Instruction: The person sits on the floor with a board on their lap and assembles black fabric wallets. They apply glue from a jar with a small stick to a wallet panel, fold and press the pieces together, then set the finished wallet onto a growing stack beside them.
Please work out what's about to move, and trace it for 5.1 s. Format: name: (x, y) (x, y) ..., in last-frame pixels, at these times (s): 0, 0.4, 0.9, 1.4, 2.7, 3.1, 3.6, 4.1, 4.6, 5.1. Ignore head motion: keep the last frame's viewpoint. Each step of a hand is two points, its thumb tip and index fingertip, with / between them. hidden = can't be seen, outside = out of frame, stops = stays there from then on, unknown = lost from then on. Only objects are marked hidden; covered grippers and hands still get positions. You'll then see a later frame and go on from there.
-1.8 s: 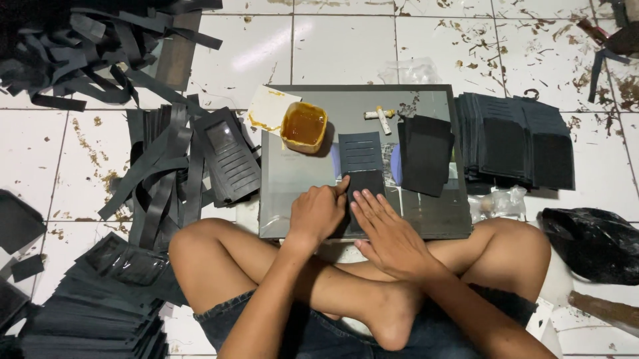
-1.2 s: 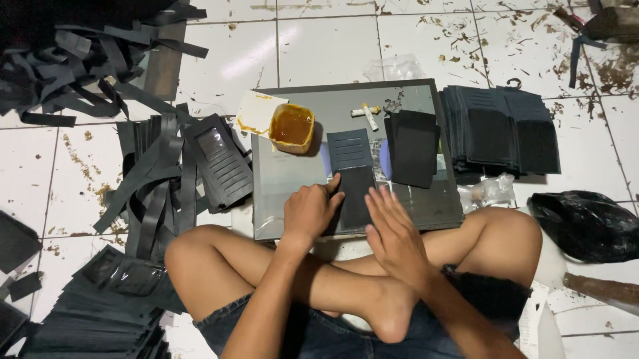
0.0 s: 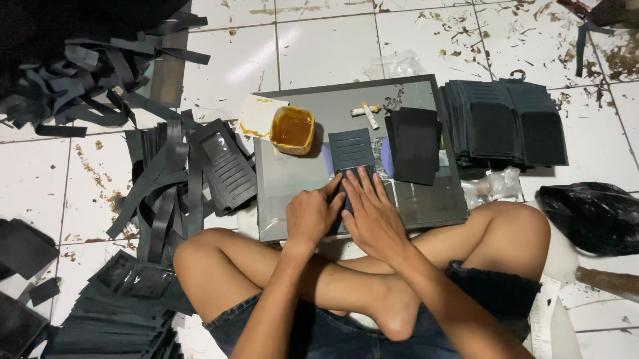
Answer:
left hand: (340, 197)/(339, 179) (343, 197)/(340, 180) (330, 193)/(338, 174) (330, 195)/(340, 178) (344, 194)/(339, 179) (344, 197)/(340, 180) (336, 205)/(337, 182) (342, 219)/(331, 190) (336, 217)/(324, 189) (329, 213)/(328, 198)
right hand: (345, 210)/(344, 178) (361, 203)/(367, 176) (353, 197)/(349, 170) (367, 191)/(368, 166) (358, 220)/(360, 181) (375, 267)/(376, 223) (386, 238)/(391, 207) (374, 247)/(384, 214) (375, 224)/(385, 204) (370, 217)/(374, 202)

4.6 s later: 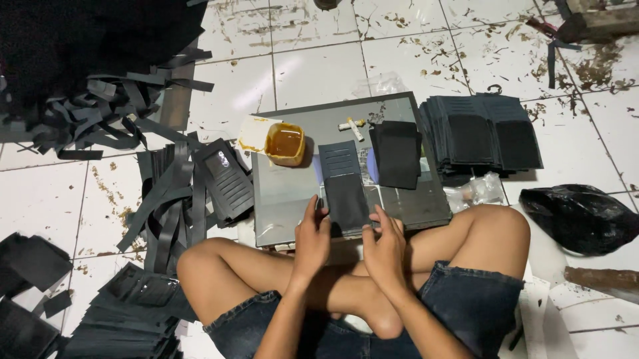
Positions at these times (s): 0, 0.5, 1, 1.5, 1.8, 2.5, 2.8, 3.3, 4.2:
dark slotted wallet panel with black lining: (344, 186) (351, 191) (441, 217) (472, 124) (466, 121) stops
dark slotted wallet panel with clear window: (226, 179) (226, 179) (226, 179) (226, 179) (226, 179) (226, 179) (226, 179) (226, 179) (305, 203)
left hand: (327, 222)/(316, 197) (321, 219)/(320, 206) (333, 205)/(337, 196) (340, 211)/(343, 197) (342, 211)/(343, 196) (330, 204)/(332, 205) (307, 194)/(309, 200) (341, 196)/(338, 197) (308, 192)/(303, 199)
right hand: (366, 229)/(374, 209) (361, 222)/(365, 208) (457, 253)/(452, 229) (485, 152)/(484, 142) (481, 167)/(487, 160) (462, 187)/(466, 188) (402, 217)/(400, 223) (237, 224)/(229, 208) (348, 171)/(347, 158)

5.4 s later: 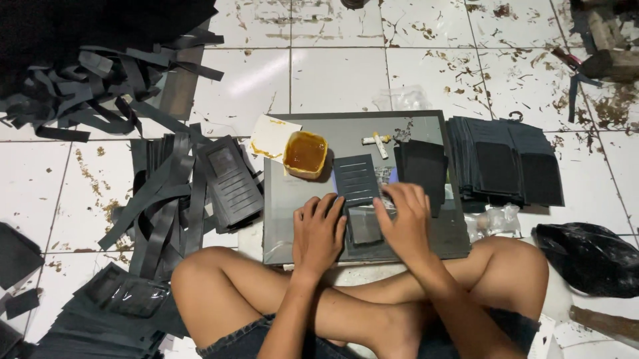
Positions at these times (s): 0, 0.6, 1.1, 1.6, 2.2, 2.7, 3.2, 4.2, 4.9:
small white glue stick: (380, 146) (384, 141) (338, 141) (306, 153) (331, 180) (386, 192) (378, 194) (346, 229) (367, 193)
left hand: (345, 216)/(344, 198) (345, 216)/(342, 195) (342, 212)/(340, 194) (339, 210)/(338, 196) (341, 210)/(341, 196) (341, 213)/(341, 193) (339, 212)/(341, 192) (331, 214)/(333, 189) (336, 209)/(333, 189)
right hand: (374, 200)/(379, 189) (390, 148)/(393, 138) (350, 147)/(348, 138) (310, 148)/(315, 145) (349, 170)/(346, 172) (400, 197)/(400, 189) (381, 199)/(381, 195) (354, 235)/(352, 230) (379, 207)/(381, 191)

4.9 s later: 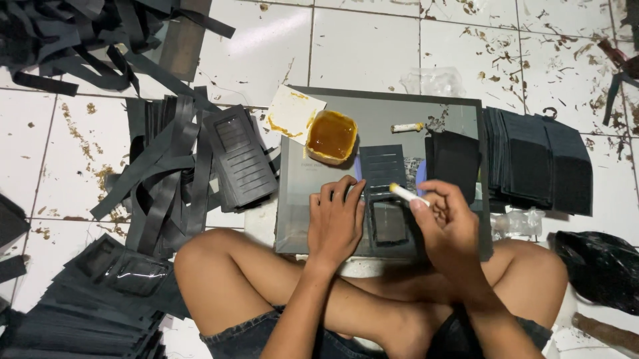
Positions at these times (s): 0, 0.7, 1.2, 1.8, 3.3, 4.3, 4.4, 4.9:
small white glue stick: (407, 194) (345, 137) (380, 172) (413, 190) (375, 255) (388, 246) (388, 254) (408, 242)
right hand: (413, 208)/(417, 192) (347, 135)/(346, 132) (393, 165)/(386, 157) (413, 193)/(413, 187) (377, 260)/(376, 254) (393, 253)/(394, 249) (393, 256)/(394, 253) (411, 248)/(412, 243)

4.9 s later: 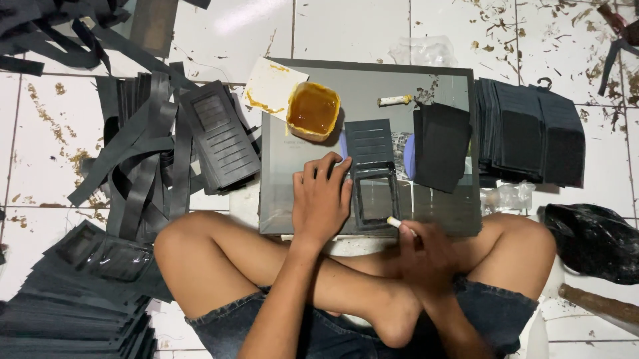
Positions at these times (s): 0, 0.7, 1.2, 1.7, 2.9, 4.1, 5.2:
small white glue stick: (399, 224) (376, 235) (385, 236) (370, 241) (416, 110) (357, 167) (403, 109)
left hand: (349, 182)/(347, 159) (350, 183)/(348, 159) (351, 183)/(348, 158) (351, 183)/(350, 159) (349, 183)/(359, 163) stops
right hand: (402, 231)/(404, 226) (383, 240)/(383, 235) (393, 243)/(396, 237) (372, 250)/(373, 241) (416, 117)/(416, 111) (358, 165)/(360, 168) (404, 119)/(409, 119)

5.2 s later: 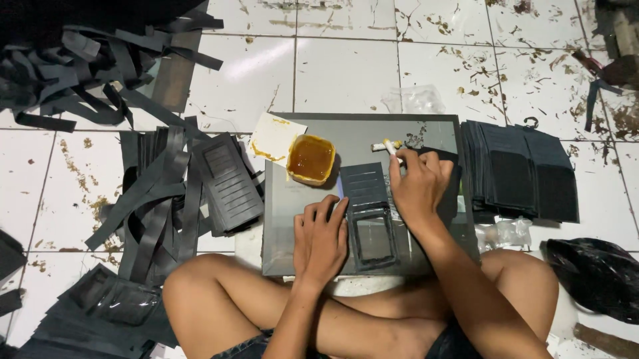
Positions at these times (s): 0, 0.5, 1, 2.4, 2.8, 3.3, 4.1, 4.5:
black rectangular fabric piece: (446, 187) (446, 187) (438, 189) (414, 266) (392, 265) (383, 261) (368, 233) (367, 234)
black rectangular fabric piece: hidden hidden hidden (442, 260) (457, 186) (447, 184) stops
left hand: (345, 222)/(350, 200) (344, 222)/(348, 196) (336, 234)/(338, 226) (409, 279)/(410, 284) (377, 285)/(370, 292) (394, 301)/(391, 289) (349, 237)/(341, 239) (349, 232)/(339, 238)
right hand: (395, 158)/(399, 158) (421, 173)/(425, 171) (428, 225)/(439, 211) (454, 276)/(445, 295) (446, 215)/(455, 193) (393, 274)/(387, 270) (386, 224)/(389, 225) (384, 222)/(390, 226)

